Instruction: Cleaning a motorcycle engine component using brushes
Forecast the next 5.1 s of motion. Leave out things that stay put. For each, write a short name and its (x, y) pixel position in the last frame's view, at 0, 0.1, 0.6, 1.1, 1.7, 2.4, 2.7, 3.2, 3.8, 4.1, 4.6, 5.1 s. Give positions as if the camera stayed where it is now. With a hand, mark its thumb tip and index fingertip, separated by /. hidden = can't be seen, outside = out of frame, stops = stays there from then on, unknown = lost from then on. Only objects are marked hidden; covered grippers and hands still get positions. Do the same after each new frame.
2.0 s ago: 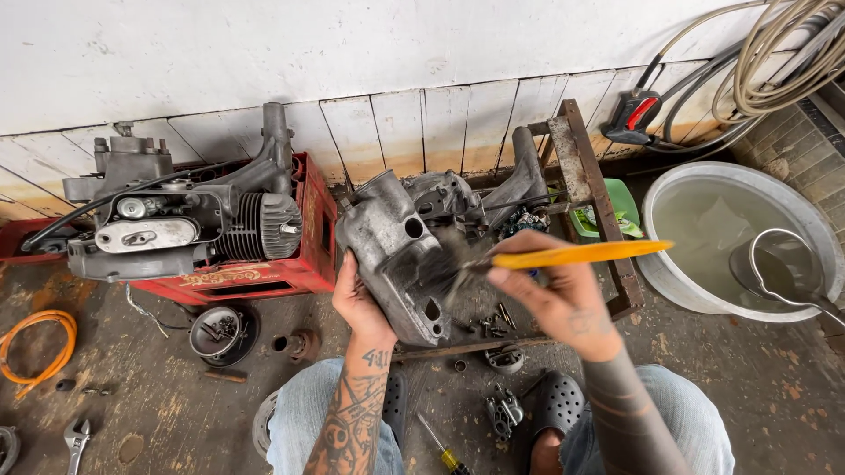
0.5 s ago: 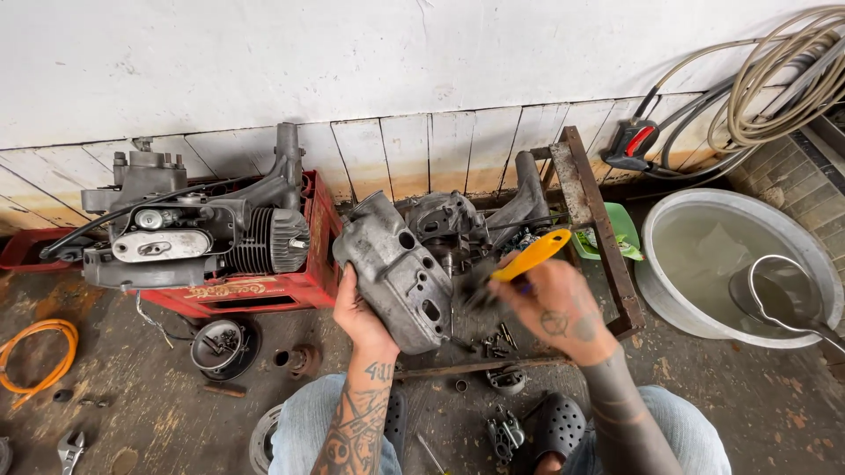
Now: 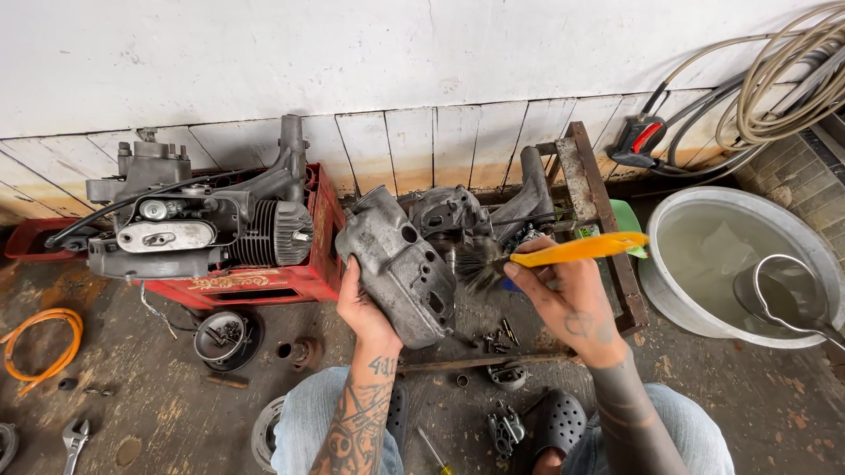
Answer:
gray metal carburetor air box: (396, 268) (392, 268) (386, 265) (389, 265) (379, 262) (375, 259) (384, 258) (402, 275) (404, 279) (414, 286) (411, 283) (439, 301)
yellow-handled paintbrush: (549, 256) (545, 279) (551, 279) (529, 296) (492, 289) (508, 276) (587, 251) (548, 276) (530, 302) (538, 284) (523, 319) (587, 269)
left hand: (351, 262)/(364, 245) (350, 262)/(363, 247) (338, 260)/(351, 245) (332, 259)/(357, 245) (329, 261)/(348, 245) (317, 260)/(341, 239) (325, 254)/(351, 233) (352, 257)/(385, 233) (343, 273)/(364, 255) (363, 267)/(390, 259) (352, 272)/(378, 254) (389, 278)/(410, 265)
right hand: (509, 272)/(511, 262) (491, 287)/(490, 281) (503, 295)/(495, 286) (482, 316)/(473, 310) (483, 303)/(483, 299) (498, 288)/(503, 284) (543, 263)/(533, 257) (504, 292)/(494, 281) (527, 325)/(516, 327) (513, 310)/(505, 312) (514, 345)/(504, 348) (534, 261)/(533, 247)

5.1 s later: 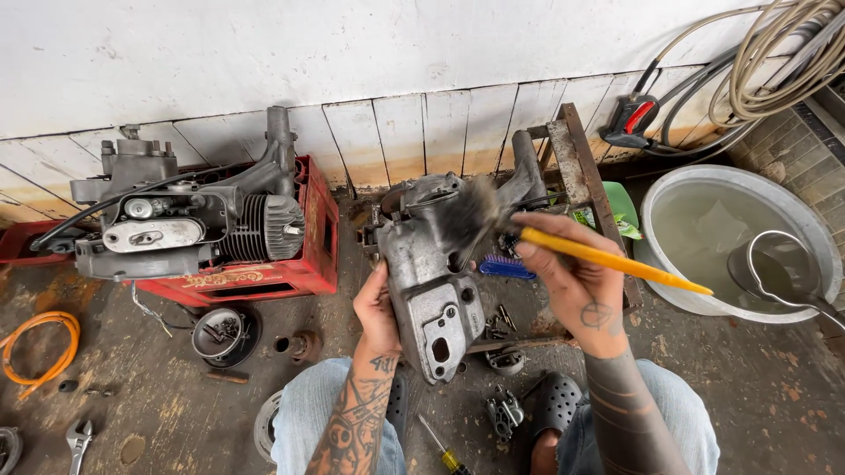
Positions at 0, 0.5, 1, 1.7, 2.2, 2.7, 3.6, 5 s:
gray metal carburetor air box: (429, 286) (404, 274) (425, 280) (450, 282) (452, 291) (450, 285) (465, 257) (467, 271)
yellow-handled paintbrush: (574, 249) (536, 297) (532, 264) (577, 216) (579, 219) (597, 209) (628, 195) (563, 204)
left hand: (378, 266)/(399, 252) (349, 249)/(408, 227) (372, 261)/(395, 247) (416, 260)/(434, 246) (440, 260)/(438, 236) (444, 270)/(451, 224) (482, 293)/(444, 225) (484, 296)/(469, 241)
right hand: (520, 243)/(519, 229) (518, 330)/(506, 331) (492, 280)/(484, 268) (536, 215)/(546, 201) (528, 222)/(531, 212) (552, 206)/(557, 194) (582, 204)/(576, 199) (543, 220)/(544, 205)

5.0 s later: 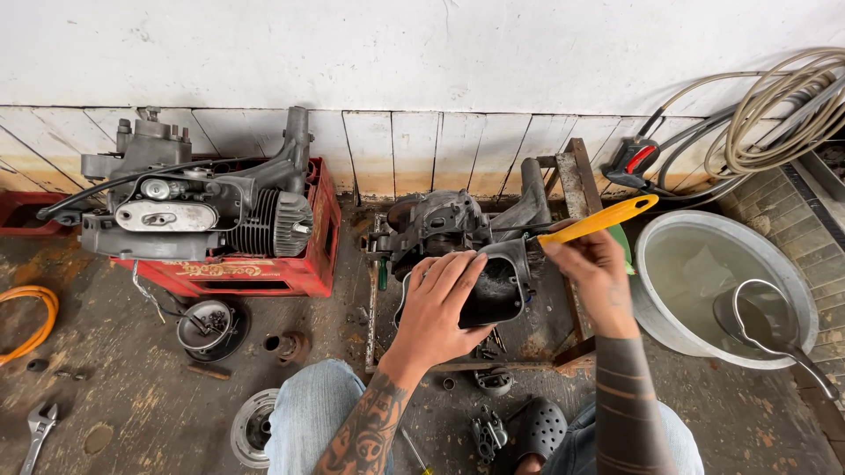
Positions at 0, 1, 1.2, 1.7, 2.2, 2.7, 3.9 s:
yellow-handled paintbrush: (574, 231) (571, 243) (551, 250) (574, 237) (546, 246) (556, 244) (538, 260)
left hand: (494, 311)/(488, 255) (491, 307)/(490, 251) (481, 323)/(502, 264) (489, 304)/(487, 249) (494, 313)/(479, 246) (492, 313)/(469, 244) (500, 333)/(481, 255)
right hand: (555, 244)/(556, 230) (587, 237)/(581, 235) (546, 256)/(543, 262) (589, 230)/(587, 234) (554, 240)/(549, 241) (573, 238)/(570, 238) (534, 266)/(531, 261)

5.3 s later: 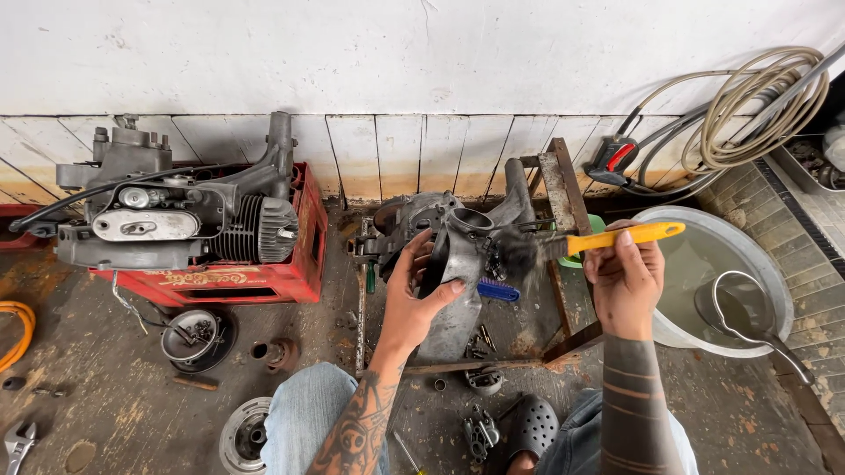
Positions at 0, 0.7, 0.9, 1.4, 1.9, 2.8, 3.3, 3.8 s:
gray metal carburetor air box: (450, 285) (440, 284) (432, 280) (429, 274) (420, 272) (412, 269) (394, 267) (375, 273)
yellow-handled paintbrush: (589, 241) (550, 250) (536, 247) (545, 249) (535, 250) (583, 223) (580, 241) (512, 370)
left hand: (465, 282)/(433, 232) (441, 263)/(418, 231) (425, 259)/(412, 233) (396, 250)/(397, 245) (382, 249)/(396, 241) (366, 249)/(386, 239) (347, 242)/(370, 236) (335, 248)/(354, 246)
right hand: (627, 233)/(617, 231) (578, 237)/(570, 236) (553, 240)/(548, 241) (576, 239)/(564, 236) (557, 238)/(551, 242) (614, 219)/(610, 222) (590, 232)/(591, 234) (522, 370)/(527, 371)

